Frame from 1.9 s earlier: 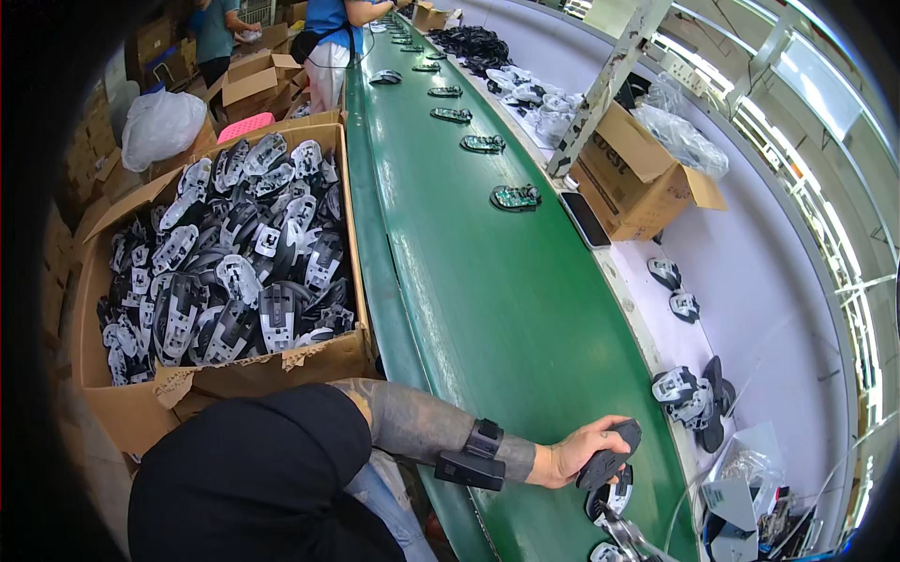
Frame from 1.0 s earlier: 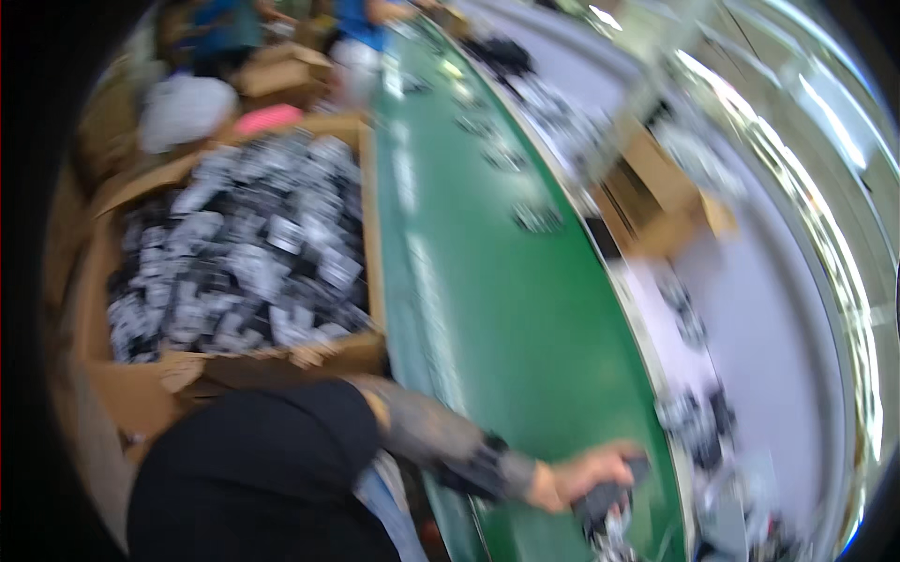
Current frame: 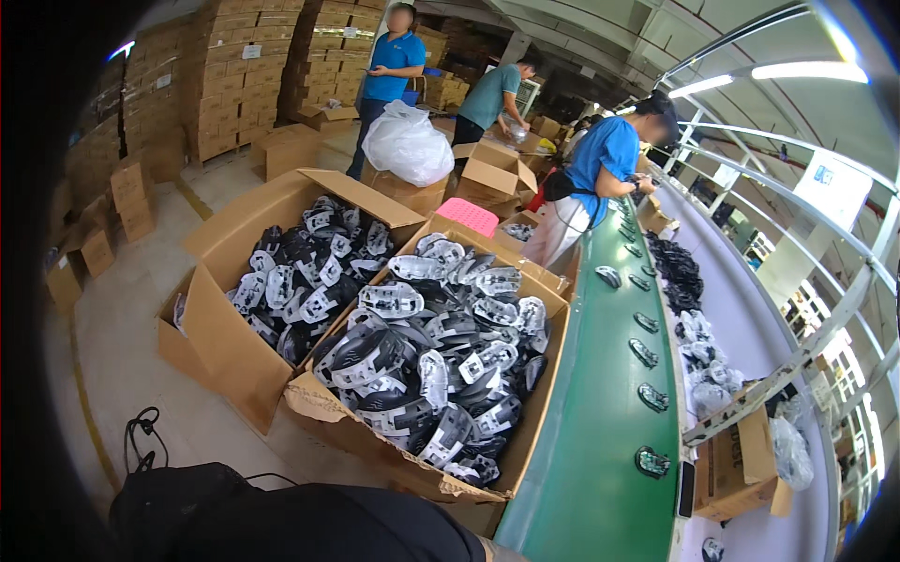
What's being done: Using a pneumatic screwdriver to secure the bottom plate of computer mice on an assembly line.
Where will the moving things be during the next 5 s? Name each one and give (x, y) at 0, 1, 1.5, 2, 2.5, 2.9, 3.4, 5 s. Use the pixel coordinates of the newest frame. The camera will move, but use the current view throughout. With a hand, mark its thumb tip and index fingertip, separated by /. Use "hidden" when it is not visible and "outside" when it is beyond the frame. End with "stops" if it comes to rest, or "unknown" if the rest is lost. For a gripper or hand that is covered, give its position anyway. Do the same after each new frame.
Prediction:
black and white mouse shell: outside outside outside outside outside outside (656, 479) hidden
left hand: outside outside outside outside outside outside (648, 490)/(668, 471) outside

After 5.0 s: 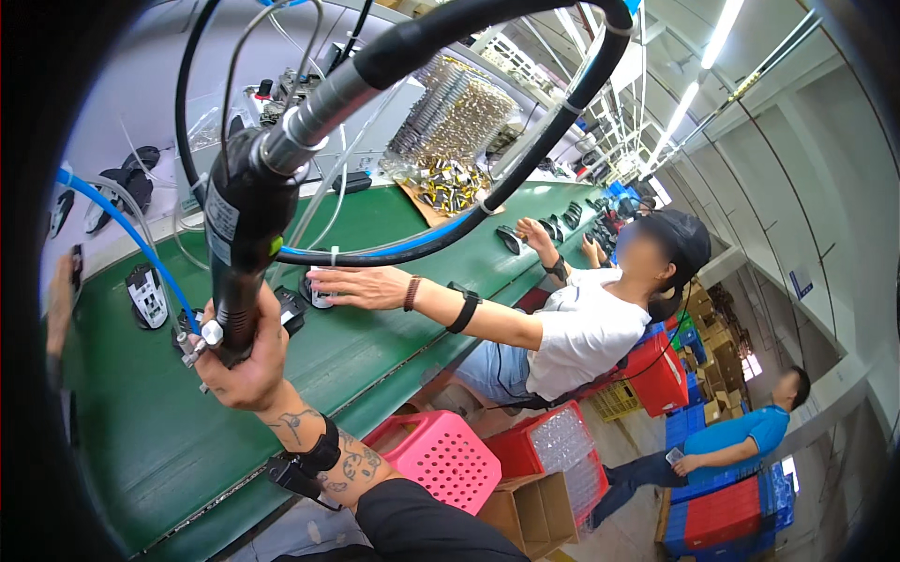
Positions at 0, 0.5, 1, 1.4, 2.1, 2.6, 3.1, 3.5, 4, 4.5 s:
pneumatic screwdriver: (242, 239) (292, 254) hidden hidden hidden (249, 187) (159, 225) (143, 216) (180, 303) (186, 311)
black and white mouse shell: (75, 270) hidden hidden hidden hidden hidden (86, 425) hidden (84, 437) (94, 435)
right hand: (200, 342)/(242, 271) (252, 320)/(226, 301) (301, 288)/(312, 277) (248, 284)/(267, 258) (233, 288)/(265, 248) (175, 293)/(205, 248) (127, 299)/(137, 234) (90, 249)/(115, 167) (182, 225)/(206, 155) (185, 243)/(217, 152)

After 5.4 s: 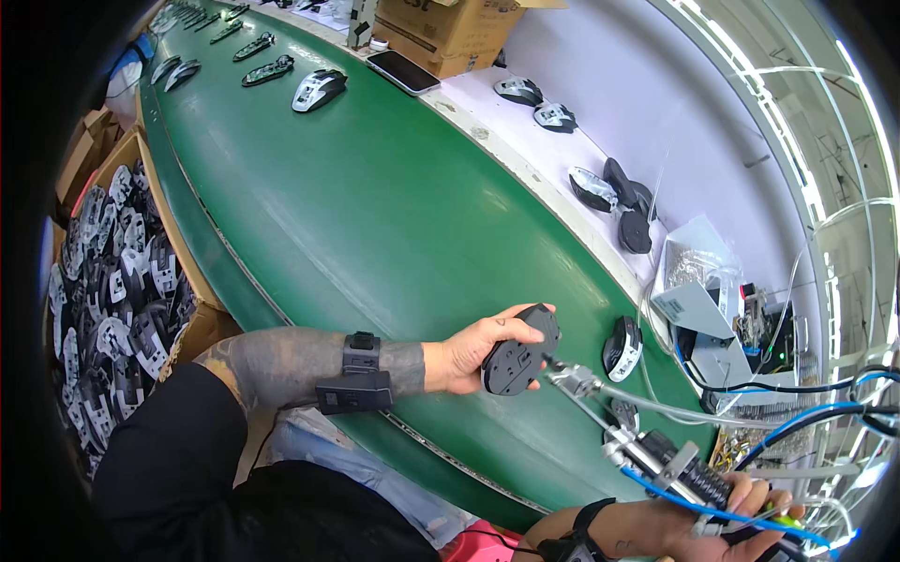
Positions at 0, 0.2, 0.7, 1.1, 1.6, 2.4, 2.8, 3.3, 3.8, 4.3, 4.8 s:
pneumatic screwdriver: (682, 478) (661, 488) (663, 481) (657, 475) (707, 461) (690, 472) (666, 471) (692, 469) (722, 495) stops
black and white mouse shell: (519, 350) (523, 351) (526, 354) (526, 353) (525, 358) (520, 335) (523, 336) (504, 339) (506, 411) (411, 428) (401, 397)
left hand: (536, 338)/(553, 317) (535, 341)/(557, 312) (538, 346)/(557, 313) (539, 345)/(554, 312) (542, 324)/(561, 319) (536, 308)/(548, 299) (536, 316)/(554, 291) (532, 335)/(542, 309) (483, 434)/(530, 397) (413, 448)/(435, 410) (394, 399)/(410, 372)
right hand: (772, 543)/(806, 506) outside/(798, 513) (754, 554)/(792, 508) (750, 545)/(791, 496) (776, 500)/(796, 463) (775, 523)/(804, 484) (760, 529)/(797, 479) (752, 470)/(773, 440) (488, 428)/(522, 398) (429, 434)/(461, 413) (424, 400)/(447, 374)

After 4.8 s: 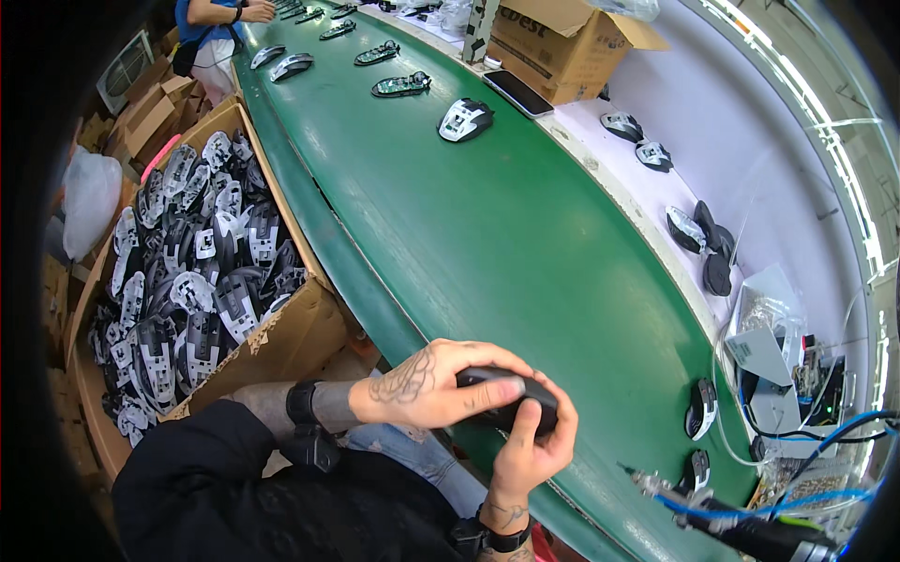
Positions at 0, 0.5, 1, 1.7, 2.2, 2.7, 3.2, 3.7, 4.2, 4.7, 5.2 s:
pneumatic screwdriver: (752, 531) (752, 531) (752, 531) (752, 531) (752, 531) (752, 531) (752, 531) (752, 531) (758, 508) (762, 485) (759, 482)
black and white mouse shell: (465, 119) (465, 119) (465, 119) (465, 119) (465, 119) (465, 119) (465, 119) (505, 130) (637, 303) (624, 371) (616, 359)
black and white mouse shell: (509, 399) (524, 413) (529, 419) (643, 246) (594, 353) (653, 395) (683, 413) stops
mouse base with green circuit board: hidden hidden hidden hidden hidden hidden hidden (493, 146) (592, 278) (614, 374) (615, 377)
left hand: (511, 398)/(525, 376) (519, 407)/(537, 377) (517, 405)/(539, 380) (592, 296)/(637, 258) (534, 377)/(553, 356) (575, 389)/(610, 392) (569, 404)/(589, 392) (511, 161)/(504, 121) (608, 247)/(616, 249) (631, 348)/(639, 344) (631, 352)/(643, 352)
right hand: (530, 404)/(552, 383) (558, 408)/(589, 381) (563, 413)/(597, 384) (504, 431)/(522, 413) (478, 432)/(486, 420) (484, 435)/(492, 423) (474, 467)/(481, 433) (480, 454)/(481, 431) outside/(770, 561) (810, 527)/(819, 470) (814, 506)/(818, 453)

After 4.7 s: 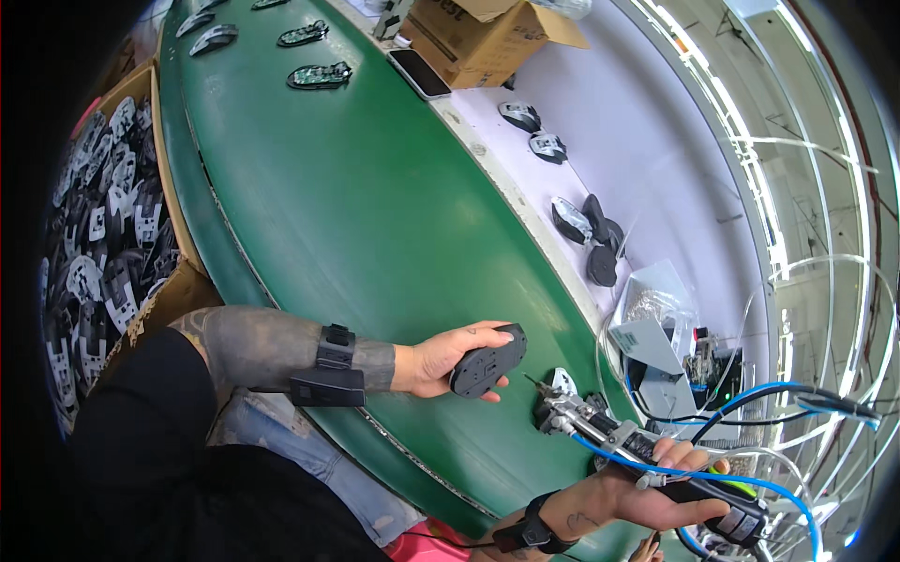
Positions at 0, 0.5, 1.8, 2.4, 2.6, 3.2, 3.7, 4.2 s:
pneumatic screwdriver: (661, 466) (650, 451) (637, 450) (596, 445) (592, 446) (593, 446) (594, 457) (585, 453)
black and white mouse shell: (488, 361) (484, 357) (484, 342) (484, 311) (483, 315) (480, 314) (478, 320) (479, 338)
mouse base with green circuit board: (488, 361) (488, 365) (484, 343) (486, 314) (484, 318) (480, 316) (479, 320) (480, 339)
left hand: (504, 336)/(515, 332) (504, 340)/(519, 340) (511, 348)/(519, 321) (499, 291)/(515, 277) (500, 293)/(517, 281) (493, 289)/(512, 277) (493, 296)/(500, 284) (495, 312)/(506, 302)
right hand: (723, 512)/(722, 458) (723, 494)/(719, 442) (706, 545)/(716, 479) (694, 550)/(721, 461) (693, 552)/(716, 465) (689, 551)/(713, 465) (700, 561)/(726, 489) (690, 554)/(712, 472)

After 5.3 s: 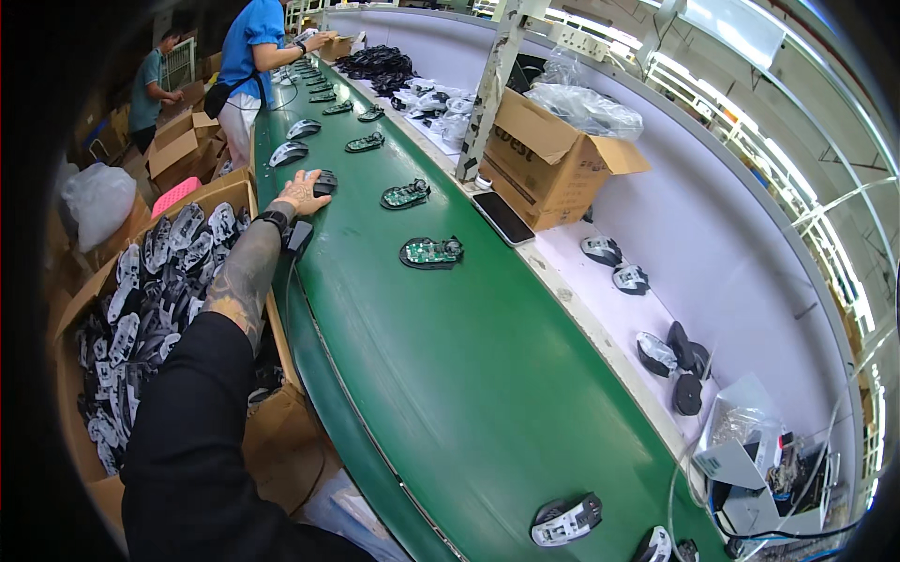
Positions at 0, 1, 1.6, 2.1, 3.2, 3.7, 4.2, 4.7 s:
black and white mouse shell: (321, 184) (467, 271) outside (541, 516) (557, 509) (584, 530) (610, 519) (538, 484)
left hand: (327, 199)/(317, 170) (457, 281)/(464, 241) (630, 448)/(641, 452) (591, 482)/(611, 477) (588, 478)/(600, 474) (586, 490)/(601, 489) (577, 458)/(590, 442) (578, 460)/(596, 436)

